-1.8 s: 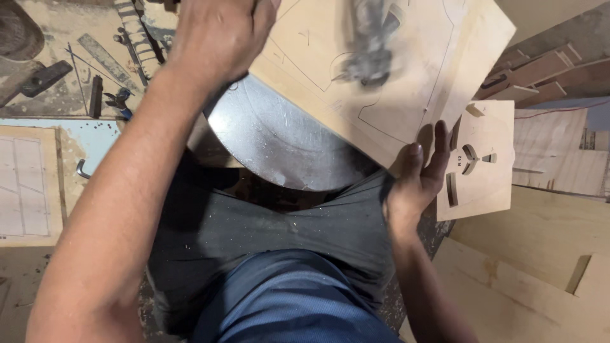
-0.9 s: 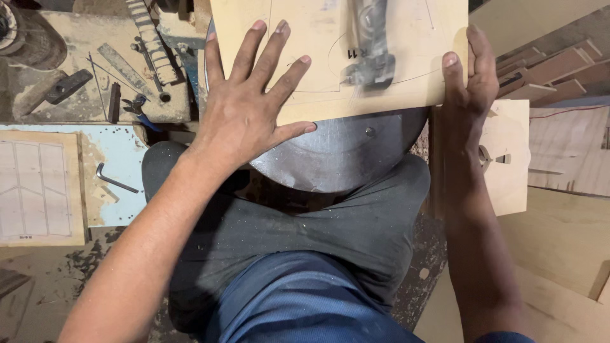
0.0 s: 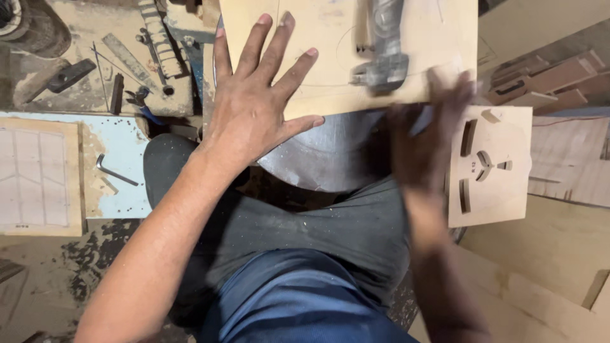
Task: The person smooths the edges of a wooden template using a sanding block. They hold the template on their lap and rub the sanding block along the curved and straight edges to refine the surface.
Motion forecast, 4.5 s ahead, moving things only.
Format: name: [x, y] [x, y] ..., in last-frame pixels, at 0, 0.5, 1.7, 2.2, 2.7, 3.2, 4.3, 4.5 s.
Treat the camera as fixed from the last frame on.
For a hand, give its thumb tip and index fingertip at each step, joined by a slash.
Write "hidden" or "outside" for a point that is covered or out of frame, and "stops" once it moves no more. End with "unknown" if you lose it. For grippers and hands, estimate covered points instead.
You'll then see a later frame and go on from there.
plywood template board marked R 11: [345, 23] [302, 22] [252, 57] [252, 54] [249, 51] [251, 45] [248, 42] [249, 39]
left hand: [318, 127]/[309, 54] [330, 151]/[297, 83] [162, 104]/[177, 91] [163, 102]/[178, 92] [161, 99]/[177, 91] [161, 93]/[175, 85] [159, 86]/[171, 75] [161, 86]/[170, 78]
right hand: [396, 107]/[430, 77] [324, 119]/[380, 73] [357, 127]/[365, 93] [357, 125]/[364, 94] [357, 119]/[364, 87] [359, 116]/[364, 86] [360, 106]/[366, 73] [359, 104]/[363, 82]

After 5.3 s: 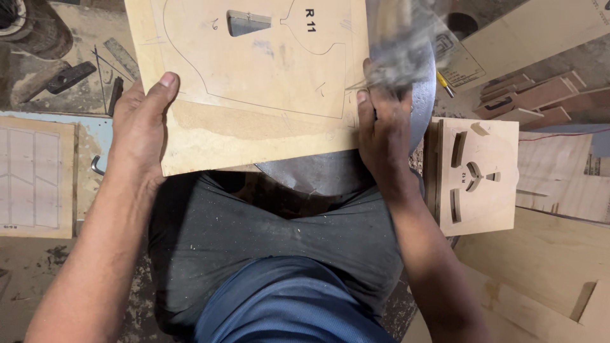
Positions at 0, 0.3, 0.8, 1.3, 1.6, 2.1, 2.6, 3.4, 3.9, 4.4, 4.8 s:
plywood template board marked R 11: [254, 34] [249, 31] [252, 27] [253, 24] [253, 25] [253, 24] [252, 19] [232, 70] [266, 151] [273, 152] [274, 150]
left hand: [170, 77]/[182, 68] [167, 78]/[178, 69] [171, 78]/[182, 65] [172, 75]/[182, 60] [172, 72]/[183, 62] [174, 72]/[183, 63] [171, 68]/[181, 60] [94, 16]/outside [168, 201]/[175, 191] [180, 211]/[187, 194] [183, 210]/[189, 193]
right hand: [364, 93]/[360, 83] [362, 92]/[360, 73] [369, 89]/[368, 82] [367, 87]/[366, 75] [370, 89]/[365, 78] [371, 82]/[372, 60] [374, 82]/[378, 75] [365, 66]/[379, 44] [403, 25]/[400, 16] [372, 94]/[375, 77] [374, 88]/[376, 67]

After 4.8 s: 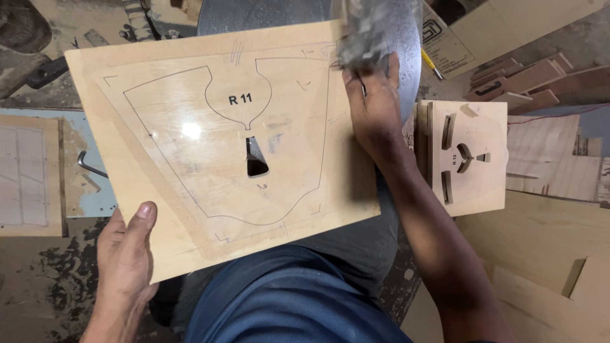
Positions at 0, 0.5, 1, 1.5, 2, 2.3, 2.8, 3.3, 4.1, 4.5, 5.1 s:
plywood template board marked R 11: [246, 142] [242, 140] [245, 138] [245, 134] [247, 131] [247, 126] [247, 125] [245, 123] [245, 117] [244, 119] [244, 114]
left hand: [149, 207]/[157, 189] [145, 206]/[154, 190] [145, 206]/[154, 189] [146, 201]/[155, 185] [147, 197]/[153, 180] [145, 196]/[151, 176] [146, 193]/[154, 174] [147, 191]/[157, 172] [145, 188]/[152, 174] [146, 186]/[152, 167] [146, 181]/[152, 166]
right hand: [350, 75]/[351, 52] [346, 73]/[344, 48] [349, 72]/[345, 47] [349, 62]/[361, 28] [353, 58]/[350, 32] [356, 62]/[376, 26] [363, 153]/[370, 124] [361, 148]/[364, 121] [360, 147]/[367, 116] [359, 145]/[365, 115] [358, 141]/[363, 110]

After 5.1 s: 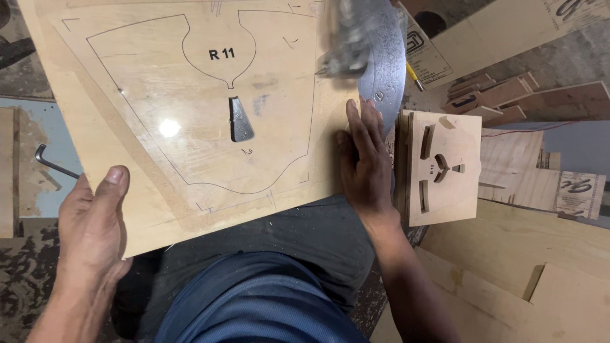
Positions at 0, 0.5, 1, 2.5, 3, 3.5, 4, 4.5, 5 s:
plywood template board marked R 11: [228, 102] [229, 96] [228, 91] [229, 79] [231, 73] [227, 68] [229, 63] [223, 56] [221, 54]
left hand: [119, 169]/[127, 154] [119, 164]/[129, 146] [116, 160]/[126, 143] [119, 149]/[132, 134] [119, 143]/[133, 128] [116, 139]/[127, 122] [120, 134]/[135, 119] [118, 131]/[131, 114] [117, 128]/[132, 112]
right hand: [344, 135]/[350, 103] [344, 127]/[351, 98] [345, 122]/[352, 93] [347, 108]/[351, 86] [351, 103]/[356, 74] [351, 93]/[357, 75] [354, 96]/[353, 95] [352, 87]/[356, 72] [356, 87]/[342, 72]

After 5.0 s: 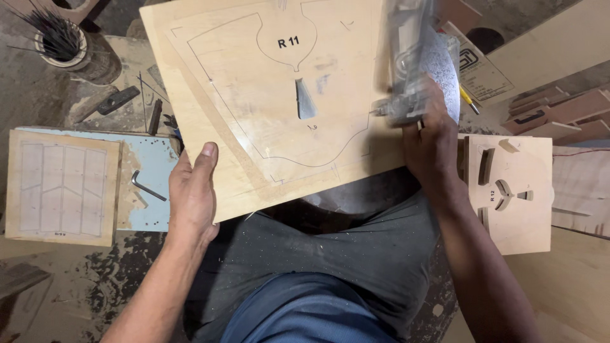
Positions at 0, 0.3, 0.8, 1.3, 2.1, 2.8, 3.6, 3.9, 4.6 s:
plywood template board marked R 11: [294, 84] [294, 80] [295, 76] [292, 73] [294, 134] [297, 139] [298, 119] [300, 114] [299, 94]
left hand: [209, 146]/[218, 134] [208, 143]/[216, 131] [212, 144]/[218, 132] [218, 145]/[220, 133] [193, 163]/[180, 154] [211, 180]/[218, 169] [204, 133]/[205, 128] [209, 124]/[203, 118] [205, 83]/[200, 79]
right hand: [414, 108]/[400, 95] [405, 102]/[403, 87] [412, 94]/[403, 87] [408, 83]/[407, 76] [385, 89]/[391, 83] [426, 60]/[413, 46] [416, 80]/[438, 45] [429, 74]/[432, 49] [405, 83]/[435, 44]

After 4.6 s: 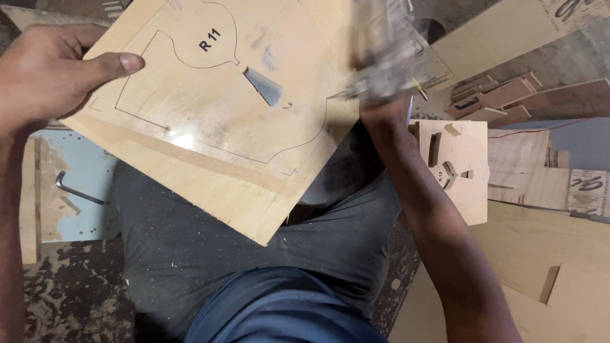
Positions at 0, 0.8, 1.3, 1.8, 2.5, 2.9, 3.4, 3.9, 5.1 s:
plywood template board marked R 11: [248, 76] [243, 60] [242, 56] [236, 54] [234, 70] [232, 71] [229, 81] [230, 86] [234, 106]
left hand: [134, 63]/[128, 59] [128, 49]/[125, 39] [122, 44]/[121, 35] [117, 55]/[115, 49] [133, 107]/[140, 100] [132, 108]/[142, 96] [142, 137]/[146, 120] [149, 153]/[153, 133] [198, 194]/[194, 177]
right hand: [356, 63]/[384, 23] [341, 92]/[346, 88] [341, 87]/[348, 70] [342, 79]/[352, 53] [317, 154]/[336, 119] [307, 173]/[324, 139] [327, 162]/[335, 129] [333, 151]/[339, 121] [352, 119]/[345, 93]

